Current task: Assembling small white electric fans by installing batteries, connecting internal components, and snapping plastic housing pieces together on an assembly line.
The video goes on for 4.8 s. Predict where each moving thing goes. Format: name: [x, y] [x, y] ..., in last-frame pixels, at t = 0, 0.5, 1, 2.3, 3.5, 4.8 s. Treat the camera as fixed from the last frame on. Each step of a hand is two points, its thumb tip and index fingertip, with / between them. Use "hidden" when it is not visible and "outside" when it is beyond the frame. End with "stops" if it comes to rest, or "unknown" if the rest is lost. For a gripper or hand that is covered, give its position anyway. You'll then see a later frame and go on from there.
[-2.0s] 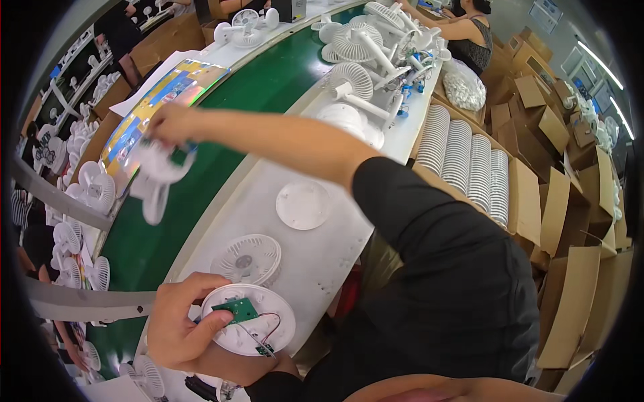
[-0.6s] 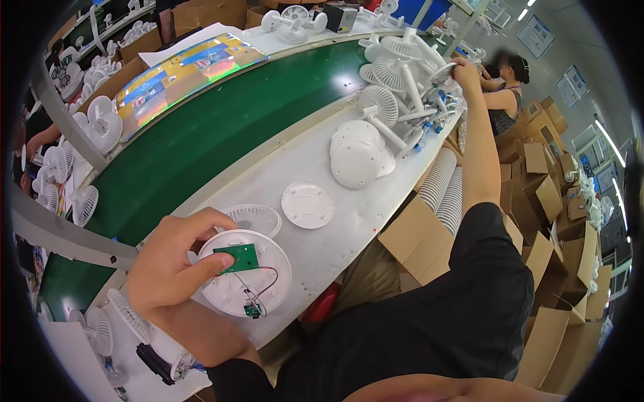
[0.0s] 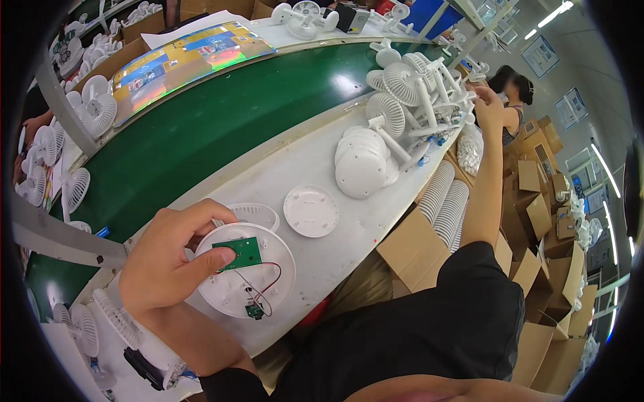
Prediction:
white desk fan: [247, 263] [223, 123] [210, 131] [162, 142] [213, 125] [209, 145]
round white base cover: [311, 211] [311, 211] [311, 211] [311, 211] [311, 211] [338, 198]
blue cylindrical battery: hidden [171, 195] [215, 207] [223, 128] [199, 101] [180, 125]
left hand: [229, 260]/[233, 235] [172, 104]/[176, 89] [179, 134]/[156, 113] [111, 147]/[105, 124] [161, 130]/[159, 99] [162, 117]/[166, 96]
right hand: [475, 103]/[470, 89] [291, 73]/[255, 52] [221, 95]/[213, 97] [220, 102]/[216, 115] [223, 87]/[208, 81] [333, 178]/[321, 161]

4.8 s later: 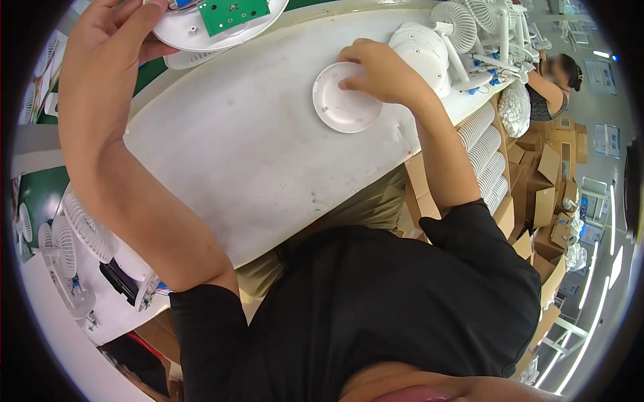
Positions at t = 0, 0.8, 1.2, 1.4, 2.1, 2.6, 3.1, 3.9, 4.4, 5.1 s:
white desk fan: [213, 22] [190, 43] [181, 36] [190, 26] outside [209, 6] [222, 31] [194, 71] [216, 40] [277, 116]
round white base cover: [347, 97] [313, 94] [348, 84] [360, 76] outside [395, 1] hidden hidden hidden hidden
blue cylindrical battery: [183, 3] outside outside outside [202, 4] [210, 4] [222, 31] [218, 35] [216, 38] [278, 121]
left hand: outside [134, 16]/outside [123, 21]/outside [131, 13]/outside [158, 20]/outside [152, 26]/outside [172, 60]/[170, 0] [156, 72]/[153, 26] [168, 70]/[166, 16] [231, 103]/[271, 52]
right hand: [349, 78]/[341, 57] [328, 76]/[323, 52] [375, 119]/[369, 79] [392, 119]/[389, 67] [363, 60]/outside [399, 34]/outside [492, 59]/outside unknown

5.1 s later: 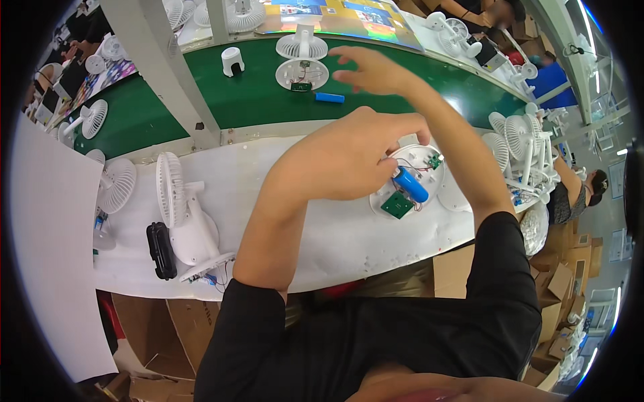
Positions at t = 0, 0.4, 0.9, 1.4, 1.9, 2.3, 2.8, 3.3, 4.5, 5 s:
white desk fan: [411, 181] [424, 189] [420, 197] [326, 131] [361, 68] [405, 128] [406, 114] [428, 146] [451, 190] [388, 139]
white desk fan: [302, 62] [312, 49] [326, 54] [417, 132] [360, 229] [389, 243] stops
round white base cover: hidden hidden hidden [476, 184] [476, 184] [457, 187] [462, 150] [476, 147] [523, 211] [399, 153]
blue cylindrical battery: [410, 184] [415, 200] [415, 205] [297, 105] [356, 61] [405, 128] [399, 127] hidden hidden hidden
blue cylindrical battery: [329, 97] [339, 88] [328, 91] [418, 166] [404, 242] [422, 255] stops
left hand: [387, 162]/[419, 145] [401, 180]/[421, 172] [393, 186]/[435, 172] [248, 111]/[264, 53] [321, 59]/[323, 9] [382, 116]/[396, 81] [384, 126]/[406, 91] [395, 154]/[400, 104] [426, 212]/[412, 167] [257, 76]/[315, 76]
right hand: [340, 72]/[336, 60] [328, 51]/[330, 59] [337, 42]/[340, 53] [400, 139]/[404, 129] [338, 275]/[344, 257] [454, 192]/[472, 184] [453, 154]/[467, 124] [448, 162]/[457, 127] [433, 234]/[469, 178] [389, 179]/[354, 102]

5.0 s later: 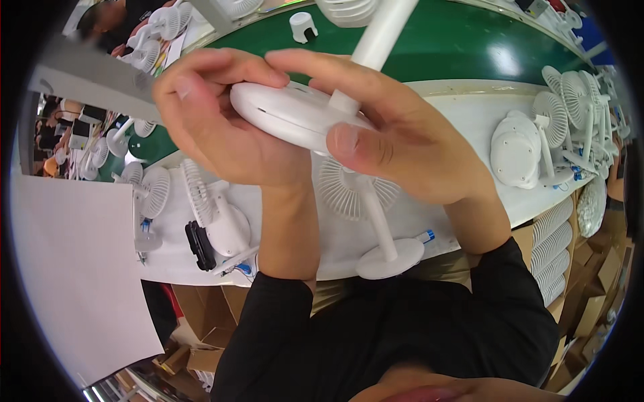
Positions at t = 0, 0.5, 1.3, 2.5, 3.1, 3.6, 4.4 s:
white desk fan: [327, 100] [331, 94] [345, 90] [394, 98] [407, 83] [407, 29] hidden
round white base cover: [287, 126] [306, 117] [297, 127] [352, 161] [338, 135] [368, 64] hidden
left hand: [159, 92]/[232, 58] [166, 88]/[232, 43] [156, 98]/[250, 48] [182, 127]/[352, 67] [169, 97]/[282, 1] [208, 57]/[248, 23] unknown
right hand: [322, 151]/[280, 69] [307, 113]/[264, 70] [317, 162]/[273, 71] [351, 208]/[303, 39] [349, 210]/[306, 31] [370, 107]/[340, 26] [423, 271]/[398, 231]

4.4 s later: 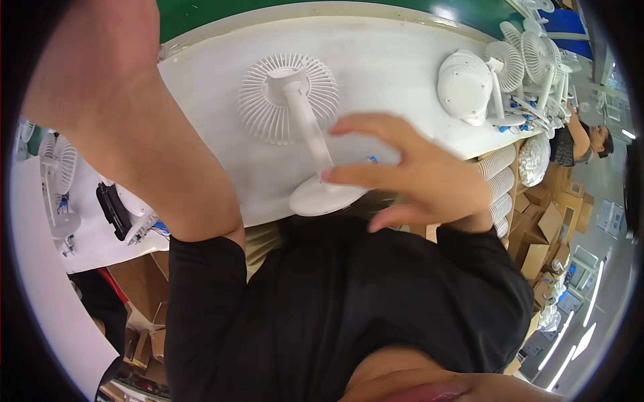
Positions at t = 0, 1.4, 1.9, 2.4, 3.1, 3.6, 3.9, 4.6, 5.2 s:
white desk fan: [307, 131] [324, 1] [322, 17] [320, 26] outside outside outside outside outside
blue cylindrical battery: [370, 161] [351, 64] [386, 75] [380, 87] [372, 34] [371, 17] outside outside outside
right hand: [370, 211]/[339, 164] outside outside outside outside [379, 2]/outside outside outside [459, 94]/[476, 86]

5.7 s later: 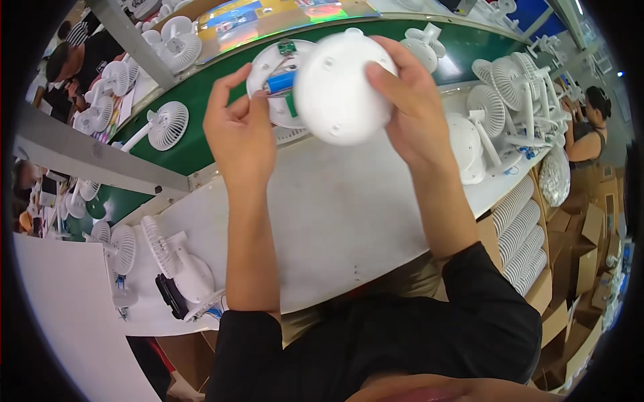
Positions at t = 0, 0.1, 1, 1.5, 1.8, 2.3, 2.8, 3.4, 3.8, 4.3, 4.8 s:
white desk fan: [277, 85] [270, 92] [311, 76] [311, 65] [321, 70] [294, 102] [262, 156] [260, 148] [265, 141] [269, 136] [268, 148]
round white base cover: [344, 88] [319, 71] [312, 70] [318, 99] [329, 106] [288, 138] [228, 180] [223, 177] [237, 178] [239, 183] [241, 188]
left hand: [262, 97]/[253, 71] [262, 98]/[253, 72] [280, 93]/[265, 66] [283, 122]/[259, 70] [295, 128]/[273, 73] [210, 106]/[256, 91] [127, 145]/[187, 123] [115, 138]/[175, 107] [131, 132]/[215, 118] [127, 146]/[223, 130] [140, 138]/[218, 125]
right hand: [379, 69]/[375, 44] [347, 50]/[346, 34] [332, 57]/[331, 29] [328, 128]/[327, 46] [328, 137]/[326, 53] [292, 154]/[285, 97] [256, 180]/[226, 122] [259, 195]/[220, 126] [262, 195]/[229, 126] [264, 200]/[231, 127] [264, 204]/[232, 116]

